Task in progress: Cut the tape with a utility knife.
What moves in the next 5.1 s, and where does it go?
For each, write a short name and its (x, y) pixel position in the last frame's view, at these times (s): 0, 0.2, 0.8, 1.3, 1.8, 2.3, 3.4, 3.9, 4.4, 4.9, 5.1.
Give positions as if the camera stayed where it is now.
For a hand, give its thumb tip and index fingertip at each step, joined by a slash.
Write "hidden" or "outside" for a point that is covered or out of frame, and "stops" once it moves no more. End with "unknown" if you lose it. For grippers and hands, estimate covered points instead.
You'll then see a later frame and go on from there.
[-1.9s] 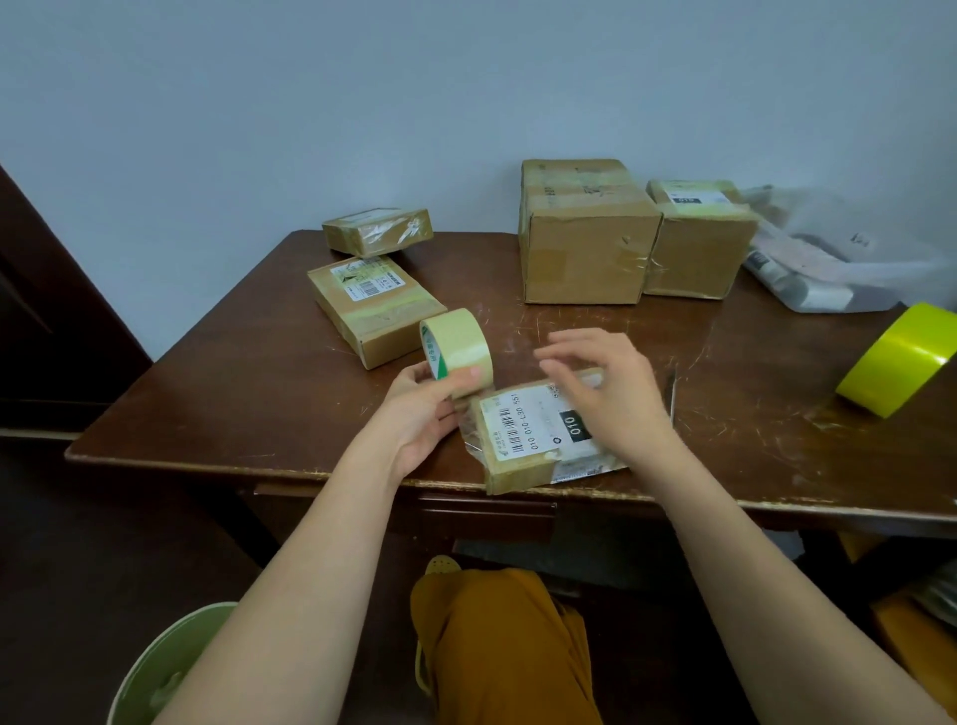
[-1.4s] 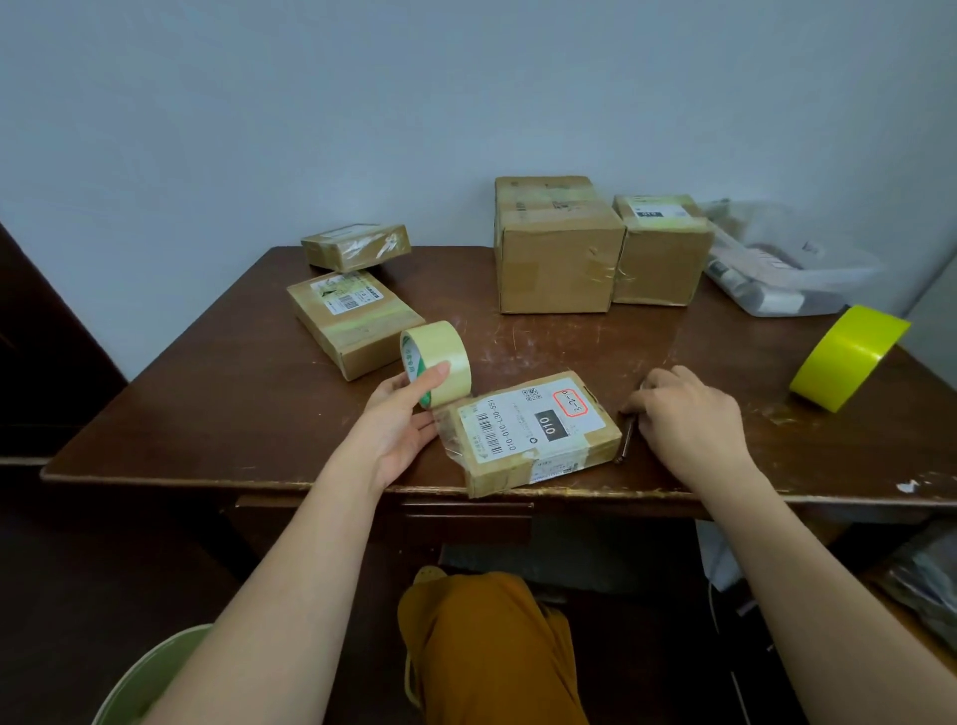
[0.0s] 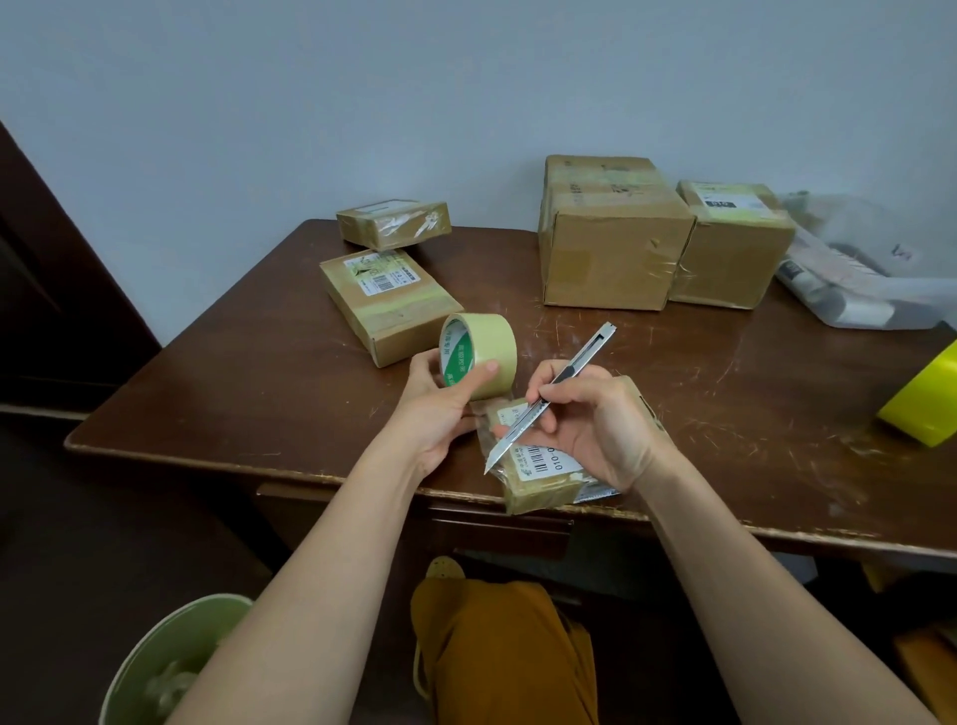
pale transparent tape roll with green core: (478, 354) (476, 354) (477, 351) (477, 353) (451, 347) (452, 304) (824, 386) (875, 408) (903, 407) (861, 401) (849, 408)
silver utility knife: (552, 396) (559, 381) (605, 357) (585, 362) (604, 356) (687, 336) hidden (687, 401) stops
left hand: (494, 362)/(460, 351) (492, 371)/(463, 350) (494, 364)/(464, 348) (493, 362)/(462, 347) (476, 353)/(449, 346) (472, 322)/(455, 306) (801, 468)/(709, 389) (826, 518)/(771, 454) (797, 477)/(806, 460) (786, 458)/(757, 438) (790, 461)/(751, 432)
right hand: (529, 398)/(527, 403) (539, 379)/(524, 382) (569, 353)/(560, 355) (542, 370)/(537, 377) (555, 365)/(552, 369) (642, 335)/(635, 326) (798, 424)/(824, 386) (879, 425)/(866, 379) (839, 431)/(890, 413) (801, 430)/(852, 417) (786, 449)/(841, 419)

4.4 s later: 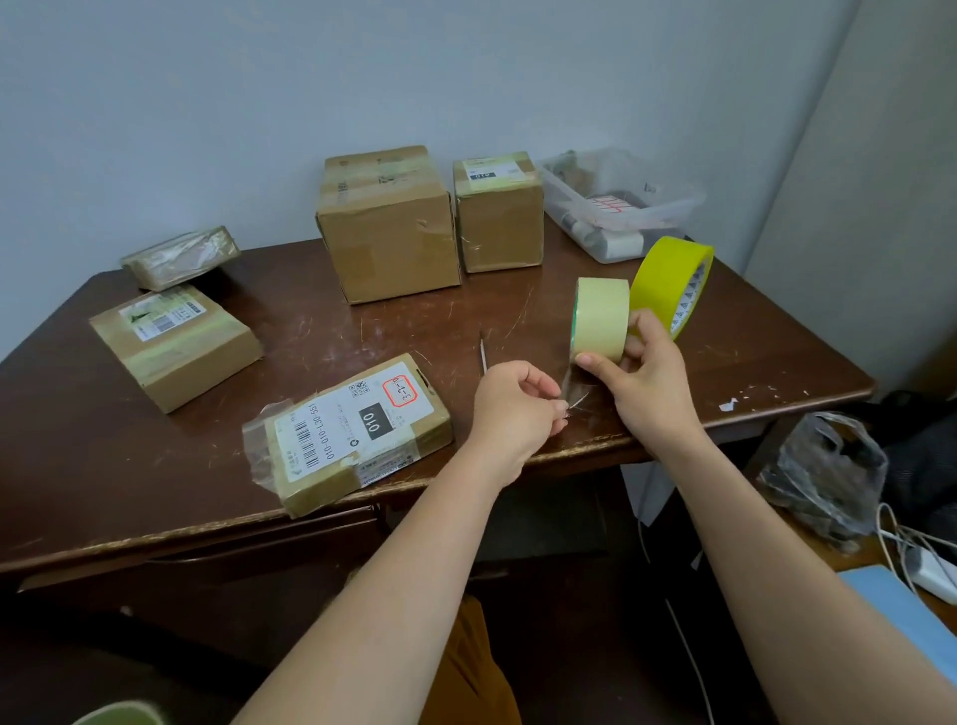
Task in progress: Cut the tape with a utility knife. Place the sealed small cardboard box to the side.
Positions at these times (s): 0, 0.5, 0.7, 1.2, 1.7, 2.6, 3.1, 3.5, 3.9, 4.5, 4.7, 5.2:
small cardboard box with white label and red stamp: (356, 432) (356, 432) (356, 432) (356, 432) (356, 432) (279, 403) (273, 416) stops
pale transparent tape roll with green core: (600, 321) (587, 324) (585, 333) stops
left hand: (558, 403)/(557, 387) (558, 389)/(538, 379) (560, 391)/(530, 375) (529, 386)/(522, 369) (253, 366)/(241, 345) (258, 390)/(211, 344) (269, 365)/(248, 347) (283, 368)/(254, 356) (280, 366)/(249, 351) (292, 372)/(225, 320) (298, 374)/(233, 336) (296, 370)/(223, 333)
right hand: (577, 354)/(601, 329) (563, 362)/(593, 339) (559, 382)/(591, 343) (544, 399)/(592, 343) (557, 347)/(630, 296) (301, 372)/(348, 289) (303, 346)/(306, 343) (326, 329)/(305, 342) (292, 338)/(310, 314) (301, 351)/(318, 317) (287, 363)/(316, 323) (347, 336)/(325, 315)

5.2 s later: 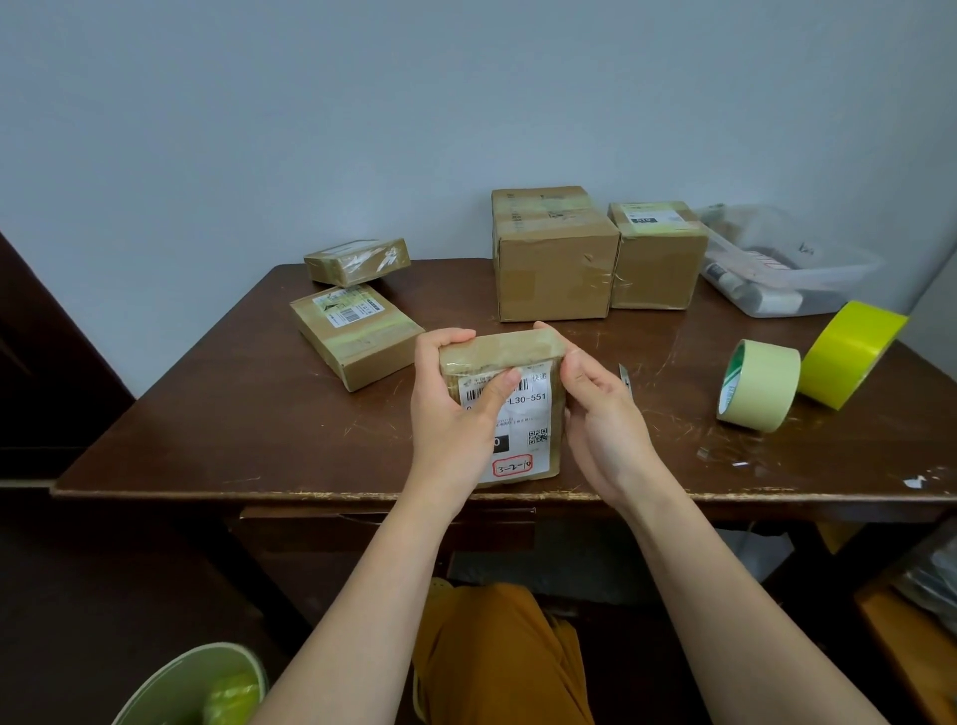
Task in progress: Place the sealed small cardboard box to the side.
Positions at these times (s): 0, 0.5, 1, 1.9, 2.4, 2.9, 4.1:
left hand: (519, 372)/(475, 331) (522, 377)/(481, 336) (528, 359)/(482, 337) (499, 355)/(482, 343) (500, 356)/(481, 356) (458, 317)/(488, 329) (456, 347)/(480, 375)
right hand: (564, 349)/(534, 328) (544, 346)/(533, 324) (549, 353)/(534, 329) (536, 353)/(533, 334) (534, 355)/(536, 339) (543, 335)/(530, 339) (564, 336)/(513, 347)

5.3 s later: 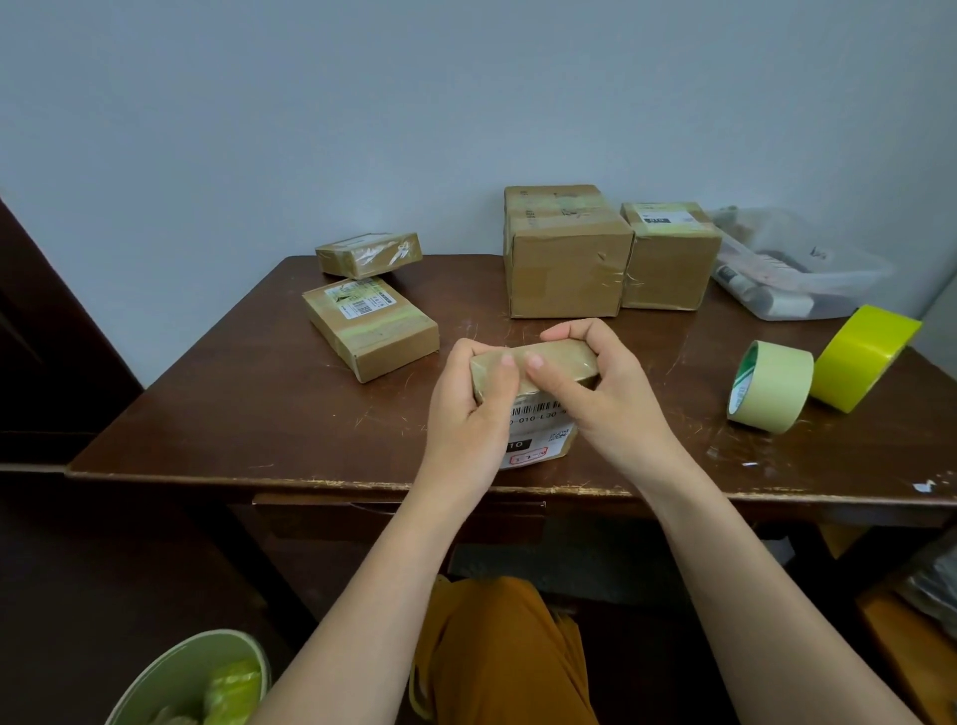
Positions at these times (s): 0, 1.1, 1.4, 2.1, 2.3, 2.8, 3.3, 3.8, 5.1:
small cardboard box with white label and red stamp: (532, 402) (518, 393) (525, 418) (523, 417) (530, 415) (524, 389) (506, 389) (505, 409) (491, 416)
left hand: (514, 349)/(518, 365) (491, 327)/(497, 331) (503, 336)/(486, 319) (470, 339)/(490, 343) (490, 339)/(494, 311) (535, 389)/(510, 308) (515, 404)/(517, 324) (532, 432)/(497, 375) (418, 355)/(453, 376)
right hand: (529, 350)/(538, 340) (569, 335)/(561, 307) (545, 340)/(551, 308) (569, 326)/(544, 326) (552, 334)/(554, 333) (584, 334)/(581, 301) (568, 363)/(539, 338) (569, 394)/(555, 358) (560, 355)/(553, 405)

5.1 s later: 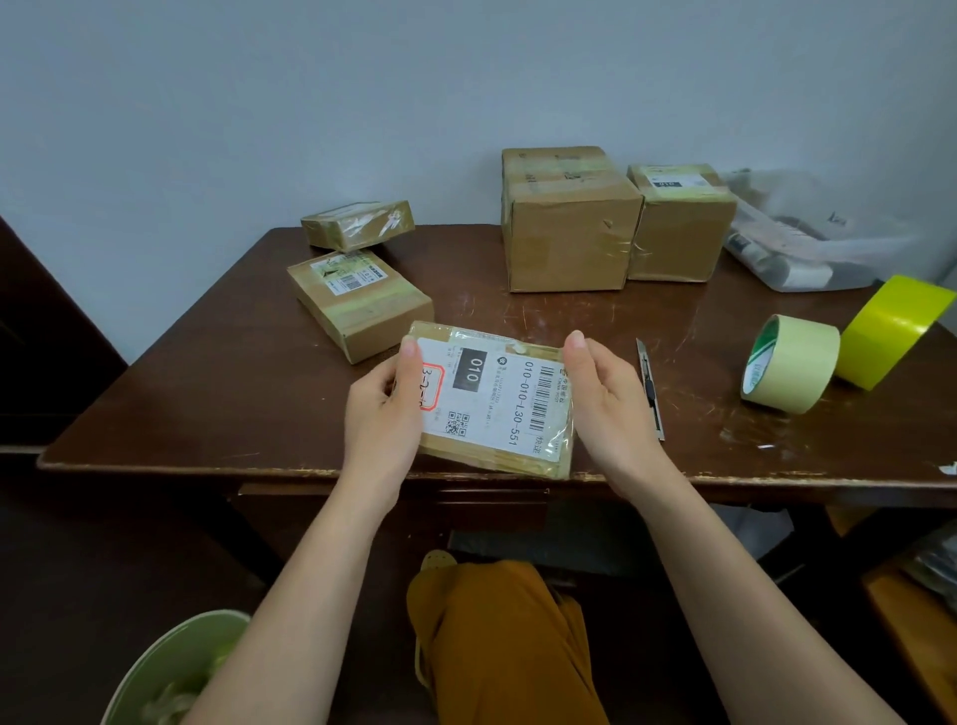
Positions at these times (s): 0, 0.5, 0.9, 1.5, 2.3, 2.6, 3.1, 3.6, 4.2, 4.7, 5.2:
small cardboard box with white label and red stamp: (490, 401) (497, 385) (522, 389) (493, 421) (502, 392) (506, 395) (505, 392) (514, 377) (499, 369) (501, 369) (468, 351)
left hand: (410, 336)/(449, 358) (427, 354)/(464, 382) (492, 362)/(477, 323) (436, 342)/(450, 335) (439, 334)/(470, 314) (451, 334)/(477, 318) (490, 338)/(483, 316) (450, 312)/(485, 303) (454, 356)/(471, 340) (489, 380)/(468, 337) (432, 355)/(411, 320)
right hand: (566, 334)/(558, 388) (541, 351)/(563, 313) (553, 334)/(585, 280) (503, 371)/(535, 298) (541, 337)/(542, 292) (557, 329)/(508, 332) (553, 323)/(512, 337) (574, 308)/(527, 277) (522, 365)/(536, 317) (528, 363)/(537, 319) (484, 425)/(515, 324)

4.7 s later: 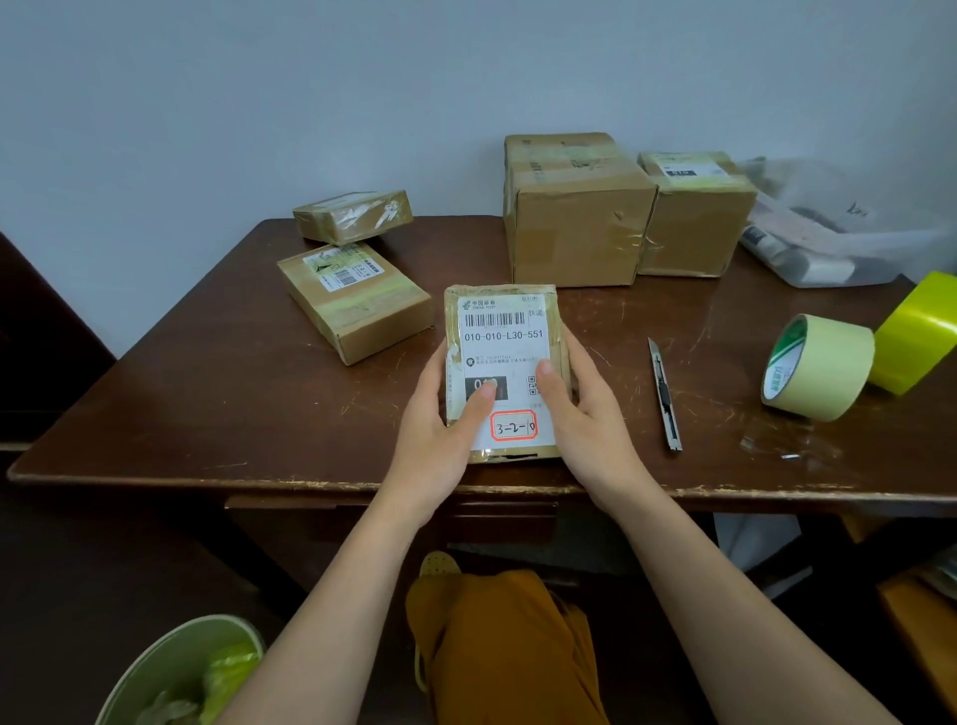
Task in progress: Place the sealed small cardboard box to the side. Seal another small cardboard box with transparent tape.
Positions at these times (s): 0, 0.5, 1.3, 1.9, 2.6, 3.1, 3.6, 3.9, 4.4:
small cardboard box with white label and red stamp: (505, 372) (470, 352) (538, 372) (530, 360) (512, 305) (548, 141) stops
flat cardboard box with yellowish tape band: (354, 299) (354, 299) (354, 299) (354, 299) (354, 299) (354, 299) (354, 299) (395, 318) (467, 417)
left hand: (493, 385)/(470, 338) (431, 358)/(409, 320) (476, 390)/(471, 361) (501, 424)/(481, 387) (431, 301)/(453, 307) (455, 254)/(445, 235) (328, 314)/(296, 305) (321, 322)/(357, 337) (422, 380)/(395, 350)
right hand: (536, 367)/(544, 319) (489, 435)/(522, 325) (637, 348)/(588, 348) (573, 350)/(616, 328) (570, 324)/(566, 301) (576, 161)/(608, 160) (429, 345)/(431, 277) (435, 321)/(445, 304) (514, 375)/(530, 354)

